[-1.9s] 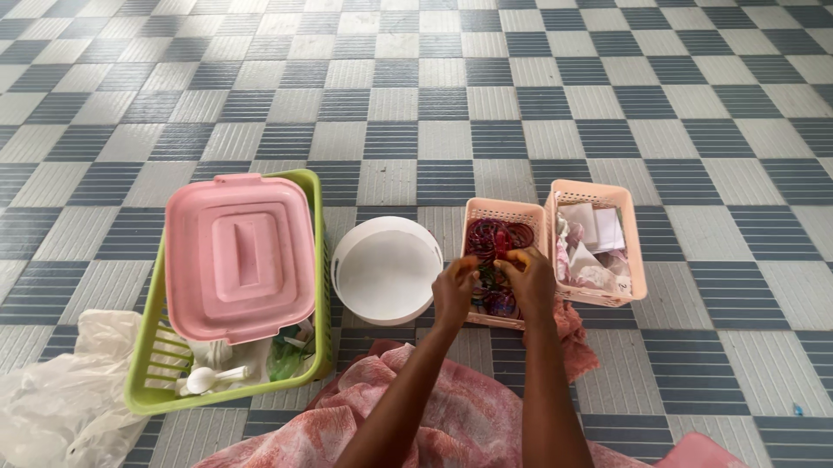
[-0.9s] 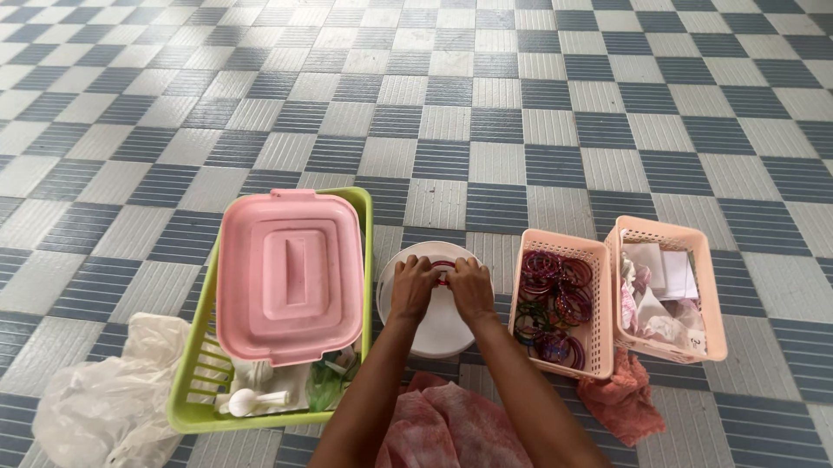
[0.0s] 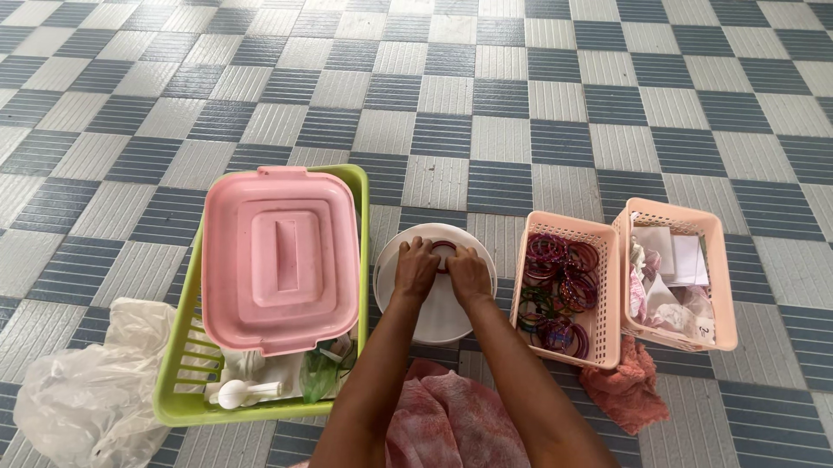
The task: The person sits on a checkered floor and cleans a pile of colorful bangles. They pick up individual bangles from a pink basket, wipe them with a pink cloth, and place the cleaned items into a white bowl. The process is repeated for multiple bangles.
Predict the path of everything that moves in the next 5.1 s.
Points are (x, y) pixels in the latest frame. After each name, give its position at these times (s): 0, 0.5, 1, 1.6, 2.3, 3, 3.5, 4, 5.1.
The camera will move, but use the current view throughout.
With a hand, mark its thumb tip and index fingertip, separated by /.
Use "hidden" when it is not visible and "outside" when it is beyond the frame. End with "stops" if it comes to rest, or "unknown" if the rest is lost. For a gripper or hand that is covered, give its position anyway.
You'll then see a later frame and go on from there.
stack of dark red bangles: (442, 256) (447, 258) (457, 269) stops
left hand: (432, 262)/(433, 266) (439, 265)/(442, 259) (532, 299)/(543, 290) (557, 353)/(556, 351) (553, 357)/(564, 352) (553, 302)/(553, 295) (553, 327)/(555, 316) (552, 335)/(556, 321) (547, 313)/(544, 306)
right hand: (454, 267)/(451, 269) (458, 265)/(452, 260) (569, 283)/(570, 280) (554, 293)/(563, 281) (549, 306)/(549, 296) (566, 285)/(572, 279) (557, 305)/(561, 301) stops

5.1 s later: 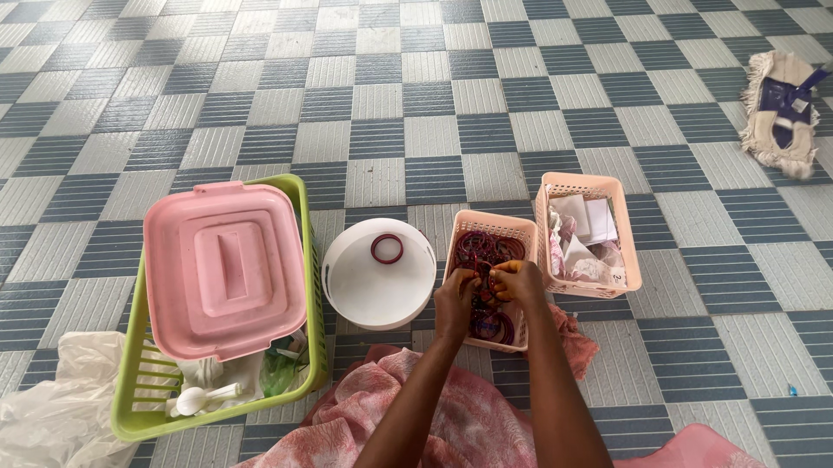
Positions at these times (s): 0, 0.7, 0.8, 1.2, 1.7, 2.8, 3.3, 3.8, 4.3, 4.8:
right hand: (493, 272)/(494, 272) (491, 269)/(492, 270) (490, 267)/(491, 270) (494, 266)/(495, 270) (488, 306)/(488, 310) (486, 265)/(483, 256) (484, 271)/(484, 267) (486, 267)/(488, 266) (484, 274)/(486, 272) (485, 267)/(485, 266)

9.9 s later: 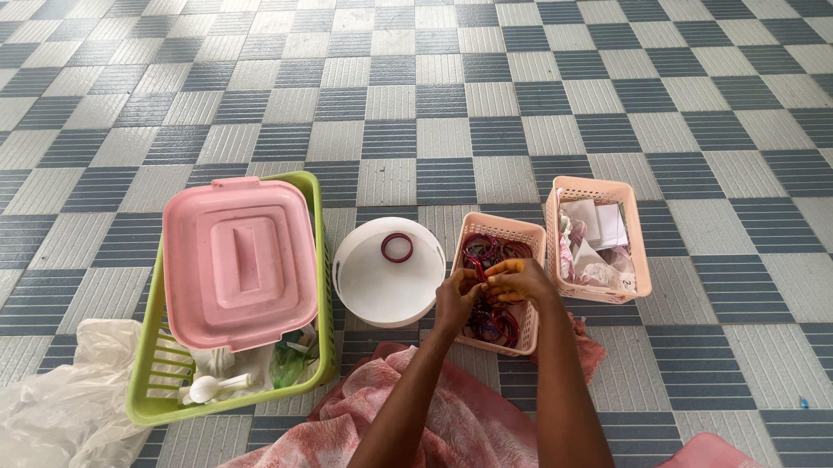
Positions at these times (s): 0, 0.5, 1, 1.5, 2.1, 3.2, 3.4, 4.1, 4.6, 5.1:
left hand: (484, 285)/(478, 276) (481, 274)/(475, 267) (477, 265)/(475, 260) (477, 267)/(476, 261) (474, 279)/(471, 272) stops
right hand: (493, 279)/(490, 273) (518, 258)/(517, 252) (487, 277)/(486, 271) (480, 286)/(488, 286) (497, 275)/(499, 272) (477, 284)/(480, 278) (479, 284)/(480, 277) (479, 281)/(482, 273) (498, 283)/(502, 286) (491, 275)/(497, 277)

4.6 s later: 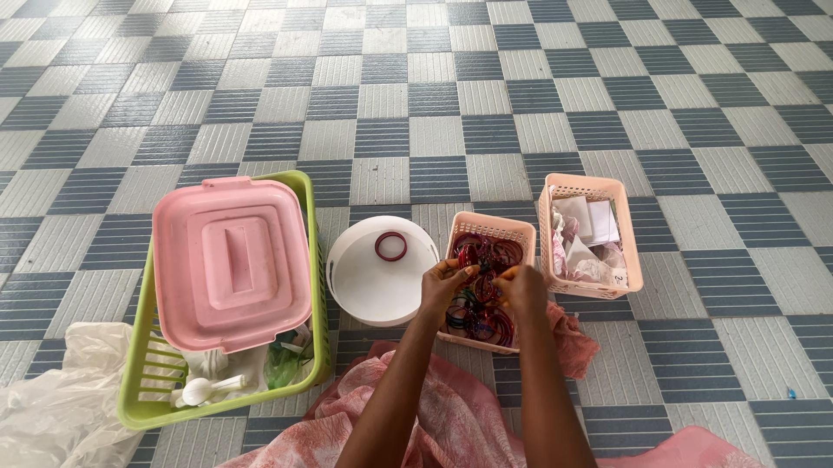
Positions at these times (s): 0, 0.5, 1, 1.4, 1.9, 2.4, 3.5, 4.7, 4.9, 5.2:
right hand: (495, 281)/(499, 285) (488, 273)/(495, 275) (477, 273)/(478, 268) (476, 278)/(477, 271) (474, 280)/(476, 273) (494, 271)/(497, 264) (473, 277)/(475, 269) (508, 265)/(502, 262) stops

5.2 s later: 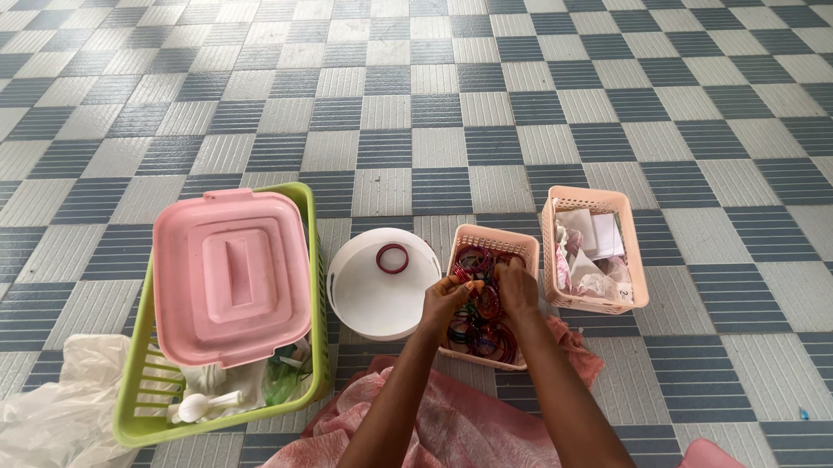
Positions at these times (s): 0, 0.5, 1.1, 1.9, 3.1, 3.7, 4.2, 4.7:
right hand: (508, 277)/(503, 275) (513, 275)/(512, 269) (509, 274)/(508, 273) (503, 276)/(501, 274) (498, 304)/(498, 301) (507, 277)/(503, 270) (492, 284)/(495, 275) (514, 273)/(506, 269)

